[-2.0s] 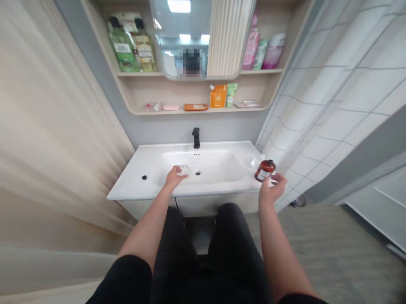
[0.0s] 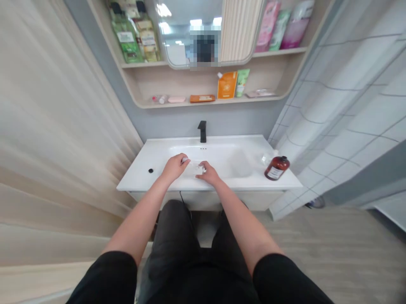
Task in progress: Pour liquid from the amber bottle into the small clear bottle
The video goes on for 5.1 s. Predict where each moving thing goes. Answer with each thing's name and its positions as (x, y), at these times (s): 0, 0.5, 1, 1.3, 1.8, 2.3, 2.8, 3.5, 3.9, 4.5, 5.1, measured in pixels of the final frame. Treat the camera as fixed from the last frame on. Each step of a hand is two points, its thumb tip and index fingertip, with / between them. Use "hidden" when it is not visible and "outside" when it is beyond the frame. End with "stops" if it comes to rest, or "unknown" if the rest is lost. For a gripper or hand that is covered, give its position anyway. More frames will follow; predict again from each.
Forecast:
small clear bottle: (199, 169) (199, 169) (200, 170) (200, 170) (200, 170) (200, 170) (200, 170) (199, 169) (188, 166) (145, 157) (146, 158)
white pump cap: (185, 160) (193, 165) (196, 166) (195, 166) (196, 167) (196, 168) (195, 167) (194, 163) (180, 160) (160, 158) (141, 157)
left hand: (189, 161)/(188, 161) (198, 166)/(199, 162) (197, 169)/(202, 160) (195, 167)/(201, 161) (195, 168)/(200, 162) (196, 169)/(201, 162) (196, 169)/(201, 163) (197, 168)/(197, 158) (182, 161)/(179, 155) (146, 156)/(141, 152) (195, 176)/(193, 178)
right hand: (196, 177)/(200, 167) (195, 176)/(200, 166) (195, 175)/(199, 167) (194, 176)/(198, 167) (194, 177)/(198, 167) (194, 177)/(198, 167) (194, 177)/(197, 167) (195, 177)/(198, 167) (198, 169)/(198, 162) (197, 169)/(198, 171) (219, 155)/(219, 155)

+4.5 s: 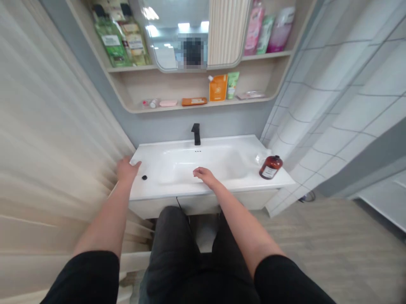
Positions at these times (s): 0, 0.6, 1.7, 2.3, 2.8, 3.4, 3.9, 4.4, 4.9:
white pump cap: (153, 164) (133, 164) stops
square clear bottle: (259, 159) (259, 159) hidden (200, 184) (200, 197) (202, 210) (205, 212) (209, 213) (213, 213)
white pump cap: (268, 152) (268, 152) hidden (204, 170) (199, 187) (200, 201) (203, 208) (206, 207) (209, 207)
left hand: (139, 163)/(132, 159) (191, 180)/(189, 183) (189, 180)/(186, 184) (206, 192)/(199, 173) (194, 204)/(191, 183) (208, 205)/(202, 193) (211, 211)/(206, 190) (208, 210)/(205, 193) (215, 211)/(210, 192)
right hand: (193, 173)/(194, 174) (214, 158)/(214, 158) unknown

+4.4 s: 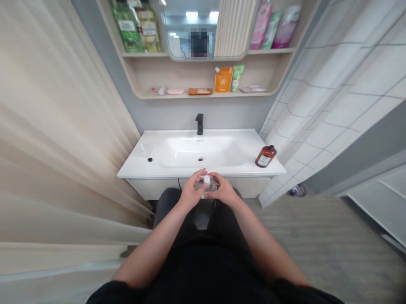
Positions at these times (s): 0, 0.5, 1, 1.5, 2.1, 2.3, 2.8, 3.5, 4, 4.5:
square clear bottle: (209, 187) (212, 187) (209, 188) (209, 189) (209, 188) (209, 188) (209, 187) (203, 182) (210, 176) (210, 174)
white pump cap: (207, 179) (210, 179) (206, 180) (206, 181) (205, 177) (203, 175) (199, 173) (175, 165) (128, 169) (127, 168)
left hand: (209, 184)/(206, 171) (214, 185)/(211, 170) (211, 185)/(208, 172) (211, 186)/(209, 179) (206, 181)/(206, 173) (205, 180)/(204, 172) (203, 177)/(202, 169) (178, 166)/(177, 160) (132, 168)/(128, 170) (135, 165)/(128, 163)
right hand: (203, 197)/(207, 177) (207, 197)/(210, 177) (204, 199)/(207, 178) (204, 201)/(207, 180) (204, 197)/(208, 179) (204, 198)/(208, 179) (204, 196)/(208, 179) (199, 193)/(204, 176) (206, 184)/(211, 171) (205, 182)/(211, 169)

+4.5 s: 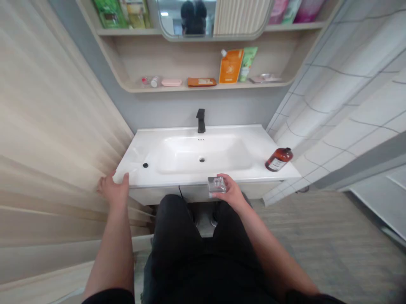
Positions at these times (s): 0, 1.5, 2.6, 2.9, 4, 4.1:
amber bottle: (278, 160) hidden (207, 155) (206, 156) stops
square clear bottle: (217, 185) (179, 167) (189, 152) (189, 152) (192, 154) (192, 154)
white pump cap: (118, 177) (129, 173) stops
left hand: (127, 174)/(118, 172) (186, 174)/(175, 161) (194, 157)/(187, 147) (193, 157)/(188, 147) (189, 160)/(194, 147) (189, 160)/(194, 147)

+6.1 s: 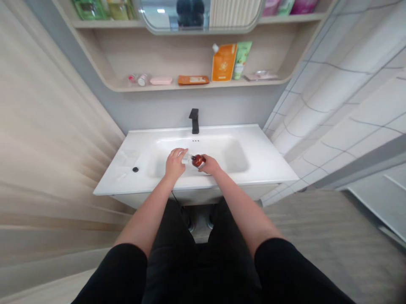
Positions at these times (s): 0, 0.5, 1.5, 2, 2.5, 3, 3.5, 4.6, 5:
square clear bottle: (186, 158) (186, 158) (186, 157) (185, 156) (184, 154) (186, 152) (186, 151) (191, 146) (193, 143)
left hand: (181, 163)/(188, 149) (181, 164)/(189, 149) (181, 163)/(190, 150) (180, 162)/(189, 150) (180, 159)/(190, 148) (180, 157)/(191, 146) (181, 156)/(193, 145) (187, 150)/(200, 142) (189, 147)/(203, 141)
right hand: (199, 171)/(199, 160) (199, 171)/(199, 160) (199, 171)/(199, 159) (198, 171)/(199, 159) (197, 170)/(198, 158) (196, 168)/(198, 156) (196, 168)/(198, 156) (196, 164)/(200, 152) (196, 162)/(201, 150)

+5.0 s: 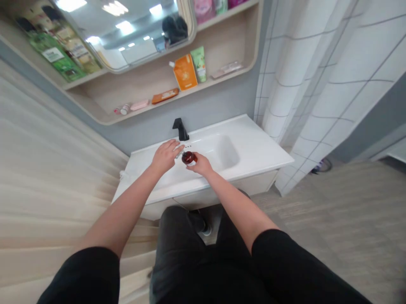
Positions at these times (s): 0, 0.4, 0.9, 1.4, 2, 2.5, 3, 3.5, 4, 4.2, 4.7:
amber bottle: (190, 159) (190, 158) (190, 157) (190, 157) (191, 157) (191, 157) (190, 158) (189, 162) (199, 155) (220, 146) (260, 142)
square clear bottle: (176, 152) (176, 149) (176, 147) (177, 144) (177, 141) (177, 140) (176, 138) (169, 158) (166, 171) (167, 170) (169, 171)
left hand: (174, 156)/(185, 147) (174, 153)/(187, 146) (175, 152)/(188, 145) (176, 150)/(189, 147) (179, 151)/(191, 147) (179, 151)/(190, 148) (176, 154)/(189, 148) (171, 164)/(166, 153) (172, 173)/(163, 168) stops
right hand: (187, 167)/(189, 155) (186, 166)/(190, 153) (186, 166)/(190, 152) (185, 166)/(190, 152) (185, 165)/(190, 151) (185, 165)/(190, 152) (185, 166)/(190, 152) (185, 170)/(186, 157) (193, 160)/(200, 151) (213, 150)/(221, 142) (250, 145)/(263, 138)

